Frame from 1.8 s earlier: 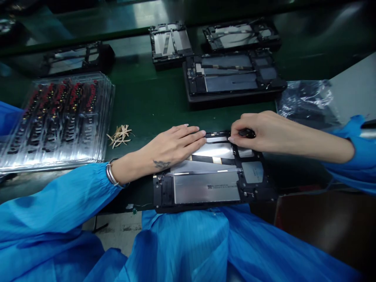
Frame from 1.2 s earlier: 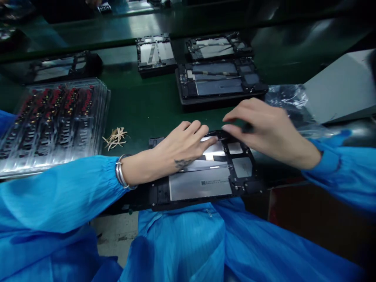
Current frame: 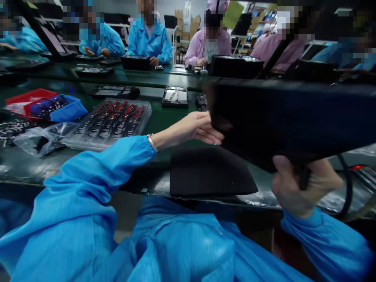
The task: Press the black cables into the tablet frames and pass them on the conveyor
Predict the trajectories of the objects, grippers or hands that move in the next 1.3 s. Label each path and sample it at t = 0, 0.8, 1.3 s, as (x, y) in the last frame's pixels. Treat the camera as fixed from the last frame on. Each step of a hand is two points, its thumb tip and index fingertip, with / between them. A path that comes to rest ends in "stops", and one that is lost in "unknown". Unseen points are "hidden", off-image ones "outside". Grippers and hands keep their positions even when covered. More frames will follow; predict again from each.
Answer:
black tablet frame: (288, 125) (239, 148) (262, 104)
black tweezers: (303, 176) (301, 163) (299, 154)
left hand: (222, 120)/(219, 127) (218, 125)/(203, 139) (217, 131)/(210, 129)
right hand: (264, 155)/(269, 149) (253, 152)/(247, 145) (258, 140)/(260, 131)

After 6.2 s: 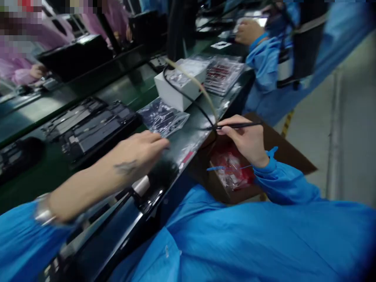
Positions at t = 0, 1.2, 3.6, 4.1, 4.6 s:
black tablet frame: (109, 215) (109, 218) (113, 228) stops
black tweezers: (238, 125) (116, 151) hidden hidden hidden
right hand: (220, 127)/(218, 125) (106, 160)/(117, 159) unknown

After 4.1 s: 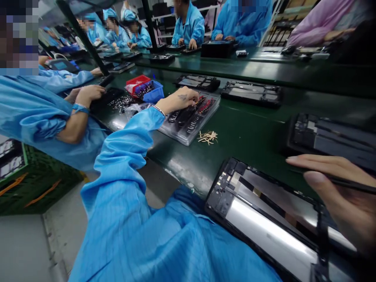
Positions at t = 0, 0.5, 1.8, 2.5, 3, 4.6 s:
black tweezers: hidden hidden (320, 180) (353, 170) outside outside
thin black cable: hidden hidden (290, 171) (308, 145) (349, 159) (280, 185)
left hand: (191, 103)/(196, 103) (212, 101)/(216, 100) (225, 130)/(220, 134) (318, 171)/(284, 173) (342, 160)/(331, 156) (230, 197)/(229, 186)

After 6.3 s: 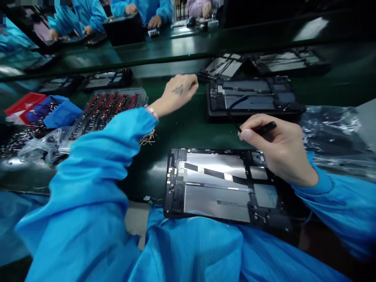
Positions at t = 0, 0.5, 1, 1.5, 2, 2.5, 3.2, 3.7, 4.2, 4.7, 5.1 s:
black tablet frame: (222, 67) (221, 44) (220, 19) (250, 93) (256, 92) stops
black tweezers: (261, 129) (265, 135) (267, 140) (263, 141) (262, 159) (261, 153) (260, 153) (263, 151) (257, 154) (255, 154) (251, 176)
thin black cable: (236, 121) (232, 124) (232, 127) (227, 129) (229, 163) (230, 157) (232, 157) (232, 156) (231, 157) (231, 156) (234, 153)
right hand: (238, 130)/(242, 138) (244, 132)/(244, 139) (245, 135)/(245, 142) (240, 137)/(242, 143) (246, 159)/(249, 166) (245, 154)/(251, 160) (244, 155)/(249, 161) (243, 155)/(251, 160) (243, 157)/(252, 161) (243, 155)/(250, 160) (331, 242)/(229, 205)

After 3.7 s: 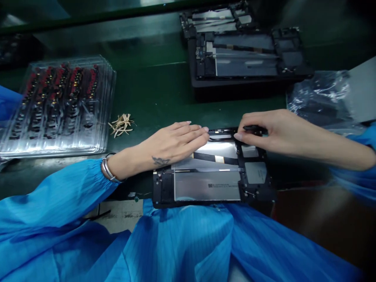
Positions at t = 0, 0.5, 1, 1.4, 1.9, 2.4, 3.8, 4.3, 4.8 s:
black tablet frame: (211, 168) (212, 169) (211, 169) (209, 170) (212, 175) (245, 139) hidden (221, 173) (204, 177)
black tweezers: (254, 129) (247, 133) (245, 133) (242, 160) (234, 225) outside hidden (251, 197) (221, 201)
thin black cable: (222, 139) (220, 139) (220, 139) (223, 135) (227, 131) hidden hidden hidden (216, 143)
left hand: (196, 151)/(207, 138) (196, 147)/(208, 138) (200, 145)/(210, 138) (212, 132)/(222, 130) (218, 127)/(215, 127) (227, 102)/(221, 100) (208, 89)/(190, 96) (163, 112)/(166, 108) (161, 159)/(155, 128)
right hand: (233, 136)/(241, 140) (233, 138)/(242, 141) (232, 136)/(239, 140) (344, 248)/(219, 198) (210, 201)/(198, 186) (288, 165)/(290, 153) unknown

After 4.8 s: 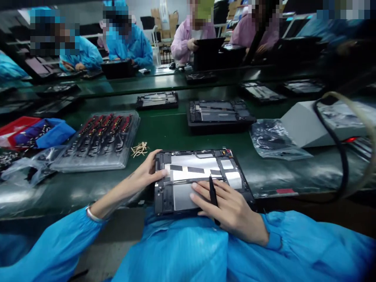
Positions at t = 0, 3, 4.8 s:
black tablet frame: (200, 182) (192, 174) hidden
black tweezers: (213, 199) (331, 159) hidden
left hand: (169, 168)/(164, 150) (195, 147)/(193, 144) outside
right hand: (199, 207)/(193, 195) (310, 155)/(309, 154) unknown

